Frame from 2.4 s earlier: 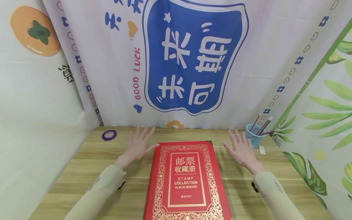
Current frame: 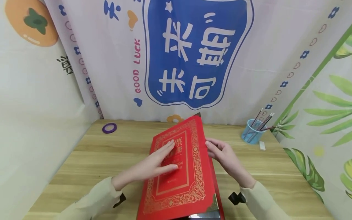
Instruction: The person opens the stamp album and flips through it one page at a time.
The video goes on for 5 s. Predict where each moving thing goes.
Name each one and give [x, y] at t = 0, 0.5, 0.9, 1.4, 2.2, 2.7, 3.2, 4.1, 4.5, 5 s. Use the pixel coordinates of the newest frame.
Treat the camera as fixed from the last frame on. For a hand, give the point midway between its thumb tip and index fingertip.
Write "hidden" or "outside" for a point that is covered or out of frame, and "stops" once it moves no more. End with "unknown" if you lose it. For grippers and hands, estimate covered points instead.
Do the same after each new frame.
red stamp album: [177, 171] [171, 172] [170, 172] [163, 178] [152, 177] [152, 178] [159, 177] [163, 178] stops
left hand: [172, 154] [182, 130] [178, 126] [151, 119] [106, 122] [92, 129] [91, 142] [100, 159] [121, 161] [141, 172]
right hand: [198, 141] [185, 138] [179, 141] [196, 148] [195, 165] [197, 166] [205, 165] [208, 164] [207, 164] [208, 159]

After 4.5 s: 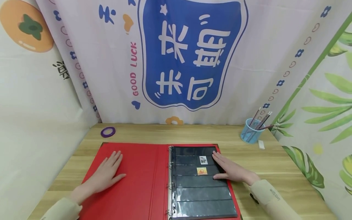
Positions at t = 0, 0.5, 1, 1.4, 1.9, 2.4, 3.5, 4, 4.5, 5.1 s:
black album page with white and orange stamps: [200, 180] [200, 180] [200, 180] [200, 180] [200, 180] [200, 180] [200, 180] [201, 174] [196, 169] [185, 165]
left hand: [120, 164] [140, 175] [142, 177] stops
right hand: [207, 165] [208, 159] [207, 154] [207, 155] [207, 155] [207, 157] [216, 166] [216, 150] [200, 136] [181, 133]

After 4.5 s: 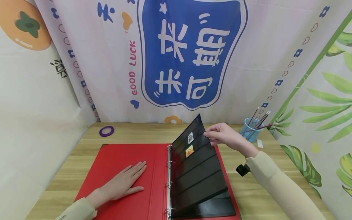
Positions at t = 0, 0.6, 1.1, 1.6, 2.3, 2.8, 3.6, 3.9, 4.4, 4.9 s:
black album page with white and orange stamps: [195, 168] [184, 164] [178, 165] [153, 167] [136, 175] [139, 180] stops
black album page with orange and gray-blue stamps: [215, 208] [215, 208] [215, 208] [215, 208] [215, 208] [215, 208] [215, 208] [215, 208] [215, 208] [199, 180]
right hand: [199, 135] [181, 132] [170, 131] [156, 139] [186, 149] [202, 151] [205, 154] stops

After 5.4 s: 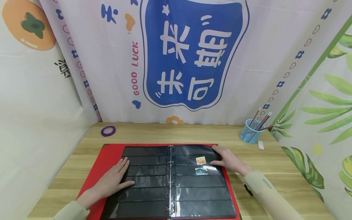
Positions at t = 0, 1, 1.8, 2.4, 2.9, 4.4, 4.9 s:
black album page with orange and gray-blue stamps: [200, 180] [200, 179] [199, 172] [189, 164] [188, 162] [152, 165] [137, 173]
right hand: [206, 155] [215, 158] [206, 137] [188, 127] [183, 125] [169, 137] [194, 148]

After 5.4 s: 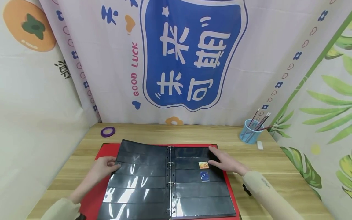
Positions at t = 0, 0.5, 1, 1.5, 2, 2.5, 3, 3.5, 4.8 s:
left hand: [114, 162] [116, 167] [120, 167] [128, 170] stops

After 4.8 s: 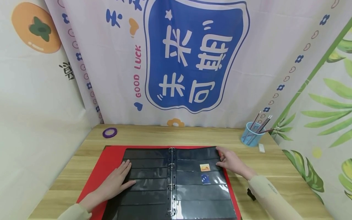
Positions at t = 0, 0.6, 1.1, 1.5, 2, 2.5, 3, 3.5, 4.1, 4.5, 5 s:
black album page with orange and dark blue stamps: [201, 183] [202, 182] [202, 181] [203, 178] [200, 171] [192, 166] [185, 163] [181, 164] [166, 166] [150, 168] [137, 176]
right hand: [211, 155] [214, 160] [214, 159] [214, 148] [204, 133] [190, 126] [181, 126] [174, 124] [163, 128] [175, 137] [197, 152]

